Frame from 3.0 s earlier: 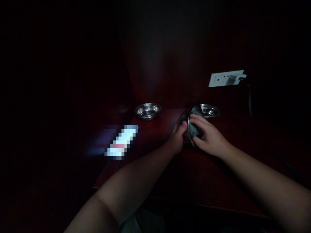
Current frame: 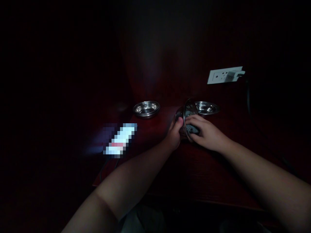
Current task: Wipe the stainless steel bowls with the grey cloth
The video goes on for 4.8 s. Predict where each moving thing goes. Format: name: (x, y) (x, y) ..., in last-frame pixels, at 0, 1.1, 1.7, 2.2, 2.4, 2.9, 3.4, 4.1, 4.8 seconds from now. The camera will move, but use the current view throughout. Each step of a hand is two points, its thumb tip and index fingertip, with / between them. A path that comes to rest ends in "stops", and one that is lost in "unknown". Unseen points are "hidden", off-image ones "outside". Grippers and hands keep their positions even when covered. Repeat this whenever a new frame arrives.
right hand: (191, 133)/(182, 126) (191, 134)/(183, 129) (191, 134)/(184, 130) (192, 134)/(183, 130) (191, 134)/(183, 130) (189, 136)/(184, 133) (189, 132)/(181, 119) (192, 132)/(182, 123) (192, 132)/(182, 125)

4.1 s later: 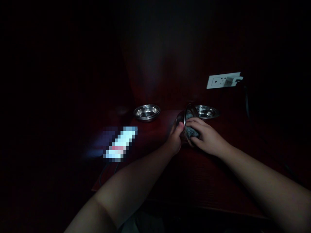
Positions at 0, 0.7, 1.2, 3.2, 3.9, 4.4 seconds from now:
grey cloth: (191, 130) (191, 132) (193, 136) hidden (194, 140) (199, 141)
left hand: (181, 122)/(186, 118) (181, 121)/(186, 119) (180, 121)/(187, 119) (182, 122)/(194, 124) (182, 124)/(189, 121) (182, 122)/(193, 122)
right hand: (192, 136)/(182, 127) (192, 137)/(182, 129) (192, 140)/(186, 138) unknown

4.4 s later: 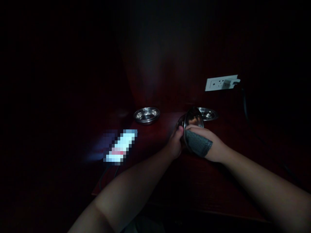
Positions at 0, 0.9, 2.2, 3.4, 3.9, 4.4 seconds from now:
grey cloth: (198, 143) (193, 136) (194, 142) (194, 141) (197, 141) (192, 137)
right hand: (188, 146)/(186, 143) (197, 139)/(185, 131) (195, 143)/(188, 142) (194, 142)/(184, 139) (187, 142)/(182, 133) (193, 137)/(182, 126)

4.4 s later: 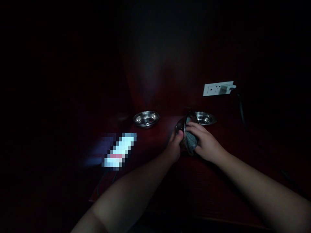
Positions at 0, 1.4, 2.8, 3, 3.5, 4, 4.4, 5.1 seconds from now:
grey cloth: (191, 141) (192, 142) (191, 146) (195, 149) (192, 141) (191, 141) (194, 146) (194, 136)
right hand: (192, 142)/(181, 131) (193, 144)/(182, 135) (195, 148)/(182, 143) (188, 152)/(184, 151) (190, 140)/(182, 130) (192, 144)/(188, 141) (190, 148)/(188, 148) (197, 137)/(187, 131)

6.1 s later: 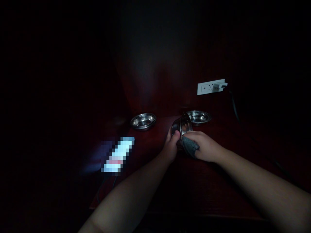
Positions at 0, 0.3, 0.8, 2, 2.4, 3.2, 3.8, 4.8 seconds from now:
stainless steel bowl: (183, 132) (183, 132) (183, 133) (180, 130) (180, 130) (182, 130) (181, 130) (187, 137)
grey cloth: (190, 146) (191, 145) (192, 140) (189, 145) (191, 146) (192, 146) (192, 146) (196, 143)
left hand: (176, 130)/(180, 126) (177, 130)/(179, 126) (177, 130)/(180, 126) (174, 129)/(178, 125) (174, 129)/(178, 125) (175, 129)/(179, 126) (176, 129)/(179, 126) (180, 132)/(188, 129)
right hand: (191, 148)/(185, 148) (190, 148)/(184, 148) (189, 143)/(180, 136) (189, 146)/(179, 143) (189, 148)/(181, 147) (189, 149)/(182, 147) (189, 151)/(180, 147) (186, 138)/(184, 138)

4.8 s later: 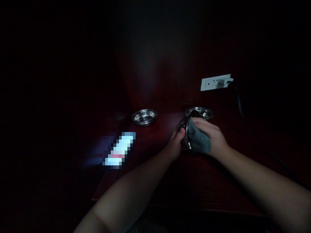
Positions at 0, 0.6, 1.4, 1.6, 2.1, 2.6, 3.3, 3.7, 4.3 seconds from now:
stainless steel bowl: (189, 133) (188, 131) (183, 126) (182, 125) (184, 126) (186, 128) (184, 127) (185, 125) (189, 129)
grey cloth: (198, 139) (193, 134) (187, 133) (188, 131) (188, 132) (188, 134) (188, 136) (193, 139) (186, 126)
left hand: (182, 128)/(190, 126) (181, 128)/(187, 124) (177, 124)/(180, 121) (177, 123)/(181, 119) (174, 122)/(183, 119) (174, 123)/(189, 125) (174, 123)/(185, 124) (173, 122)/(187, 124) (174, 121)/(190, 124)
right hand: (188, 134)/(187, 134) (193, 130)/(186, 131) (187, 140)/(178, 132) (189, 140)/(179, 130) (190, 139)/(179, 127) (193, 140)/(185, 134) (192, 142)/(183, 142) (186, 145)/(183, 143) (185, 135)/(178, 122)

